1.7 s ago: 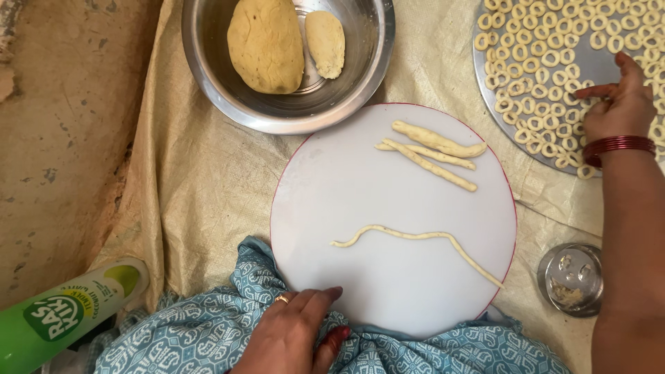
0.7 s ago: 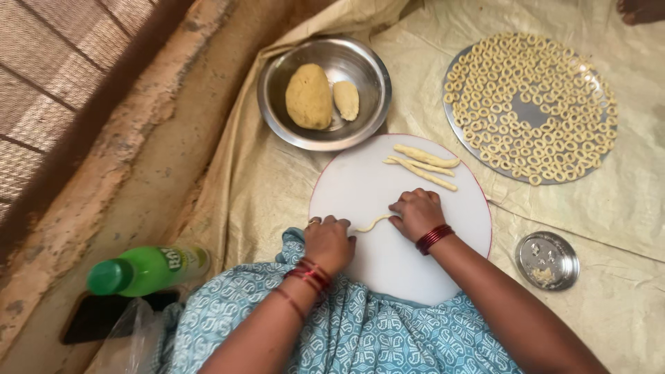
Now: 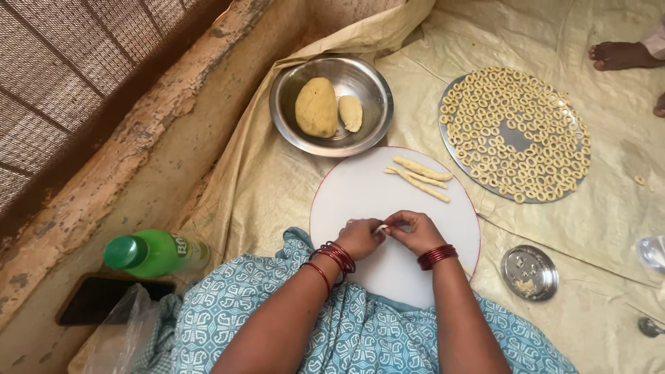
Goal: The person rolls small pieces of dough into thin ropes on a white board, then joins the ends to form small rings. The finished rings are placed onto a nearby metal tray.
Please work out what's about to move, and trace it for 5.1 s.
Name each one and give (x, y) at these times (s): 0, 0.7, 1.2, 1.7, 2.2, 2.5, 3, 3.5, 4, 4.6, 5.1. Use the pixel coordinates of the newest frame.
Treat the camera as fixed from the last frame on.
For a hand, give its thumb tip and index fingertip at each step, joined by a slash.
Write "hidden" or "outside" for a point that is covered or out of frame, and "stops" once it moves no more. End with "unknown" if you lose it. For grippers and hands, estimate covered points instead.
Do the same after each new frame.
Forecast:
long thin dough rope: (382, 228) (411, 237) (431, 244) stops
small dough ring: hidden (375, 220) (365, 219) (358, 232) hidden hidden hidden (353, 231) (370, 226) (389, 224) (406, 213)
left hand: (382, 236)/(380, 225) (377, 217)/(380, 225) (368, 202)/(371, 205) (329, 162)/(328, 160) (278, 129)/(282, 122) (286, 130)/(289, 122) (289, 129)/(292, 121) (316, 142)/(320, 138) (360, 223)/(359, 222) (378, 228)/(376, 226) (395, 212)/(399, 206)
right hand: (387, 231)/(386, 225) (392, 218)/(389, 214) (369, 219)/(371, 216) (375, 211)/(373, 206) (343, 230)/(359, 202) (338, 183)/(356, 153) (339, 230)/(347, 200) (362, 213)/(375, 190) (424, 221)/(445, 204) (396, 242)/(390, 210) (415, 222)/(409, 212)

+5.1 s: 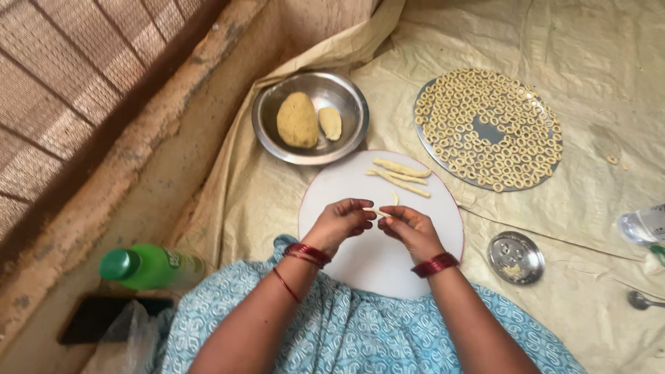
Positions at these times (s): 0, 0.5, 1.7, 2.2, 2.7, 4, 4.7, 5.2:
small dough ring: (377, 212) (381, 208) (387, 218) (384, 218) (382, 220) (383, 225) (382, 223) (380, 228)
left hand: (366, 212)/(371, 207) (363, 205)/(368, 202) (378, 218)/(380, 208) (378, 222)/(386, 202) (376, 221)/(376, 211) (376, 226)/(377, 221) (373, 220)/(366, 217) (374, 222)/(367, 215)

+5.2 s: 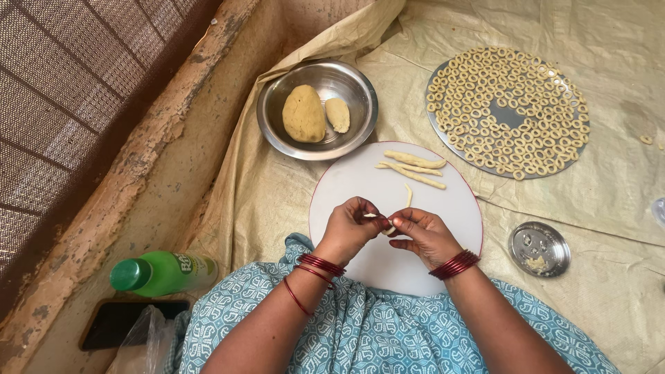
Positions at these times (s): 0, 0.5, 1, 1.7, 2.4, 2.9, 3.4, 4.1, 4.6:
small dough ring: (391, 228) (391, 221) (390, 226) (391, 224) (385, 223) (403, 219) (449, 213) stops
left hand: (383, 221)/(377, 214) (382, 218)/(375, 211) (384, 220)/(377, 212) (382, 218)/(374, 211) (376, 211)/(372, 210) (366, 205)/(369, 206) stops
right hand: (399, 221)/(391, 221) (404, 214)/(393, 213) (399, 221)/(395, 217) (406, 212)/(396, 212) (397, 223)/(392, 213) (403, 222)/(404, 213) (451, 207)/(455, 204) (425, 199)/(417, 206) (495, 189)/(501, 195)

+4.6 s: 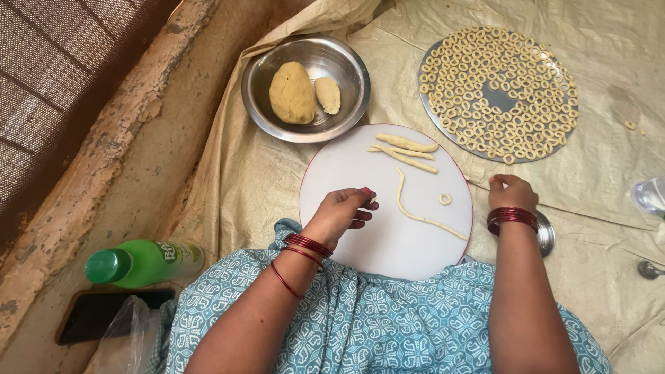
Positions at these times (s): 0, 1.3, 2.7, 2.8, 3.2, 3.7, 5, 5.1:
long thin dough rope: (418, 218) (396, 211) (380, 233) (376, 232) (375, 232) (356, 194) (372, 209) (369, 205)
left hand: (367, 190)/(376, 201) (363, 196)/(359, 188) (336, 206)/(341, 195) (331, 196)/(333, 175) (298, 175)/(243, 123) (286, 170)/(252, 133) (339, 161)/(333, 162) (337, 151)/(334, 151)
right hand: (493, 175)/(499, 181) (387, 201)/(390, 193) (433, 219)/(429, 211) (408, 222)/(405, 206) (344, 260)/(354, 226) (331, 206)/(346, 174) (352, 221)/(364, 193) (339, 220)/(355, 189)

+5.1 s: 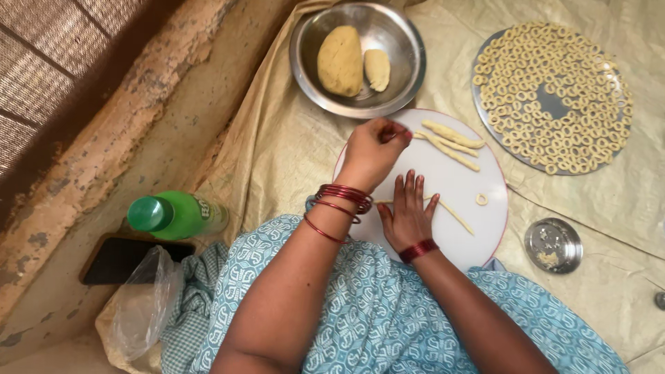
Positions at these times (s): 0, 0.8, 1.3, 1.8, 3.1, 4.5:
long thin dough rope: (426, 198) (423, 197) (427, 187) (409, 195) (412, 198) (428, 201)
small dough ring: hidden hidden hidden hidden (389, 206) (400, 172)
left hand: (408, 136)/(402, 135) (405, 114)/(401, 118) (396, 115)/(399, 103) (426, 151)/(403, 157) (401, 194)/(392, 196) (404, 153)/(401, 156)
right hand: (380, 206)/(402, 177) (358, 208)/(380, 174) (371, 163)/(381, 145) (421, 169)/(424, 145) (405, 203)/(403, 190) (404, 183)/(407, 177)

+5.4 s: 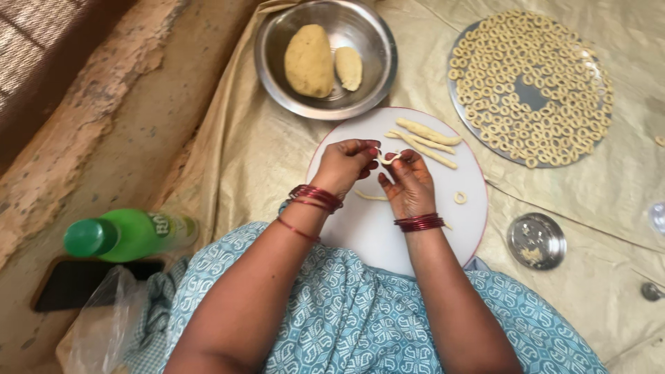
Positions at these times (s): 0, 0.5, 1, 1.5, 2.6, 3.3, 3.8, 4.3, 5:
long thin dough rope: (384, 198) (384, 198) (384, 198) (384, 198) (384, 198) (384, 198) (388, 214) (384, 213) (380, 204)
small dough ring: (388, 160) (396, 160) (393, 161) (393, 161) (413, 165) (414, 176) stops
left hand: (373, 151)/(379, 147) (387, 158)/(389, 150) (392, 166)/(398, 152) (387, 161)/(392, 156) (374, 153)/(377, 159) (368, 153)/(358, 142) (350, 131)/(337, 112) (348, 116)/(332, 94) (353, 121)/(336, 97)
right hand: (399, 163)/(405, 154) (409, 160)/(406, 151) (400, 166)/(400, 152) (402, 162)/(407, 143) (419, 165)/(426, 145) (424, 165)/(423, 157) (347, 233)/(375, 203) (360, 195)/(378, 159) (346, 182)/(361, 159)

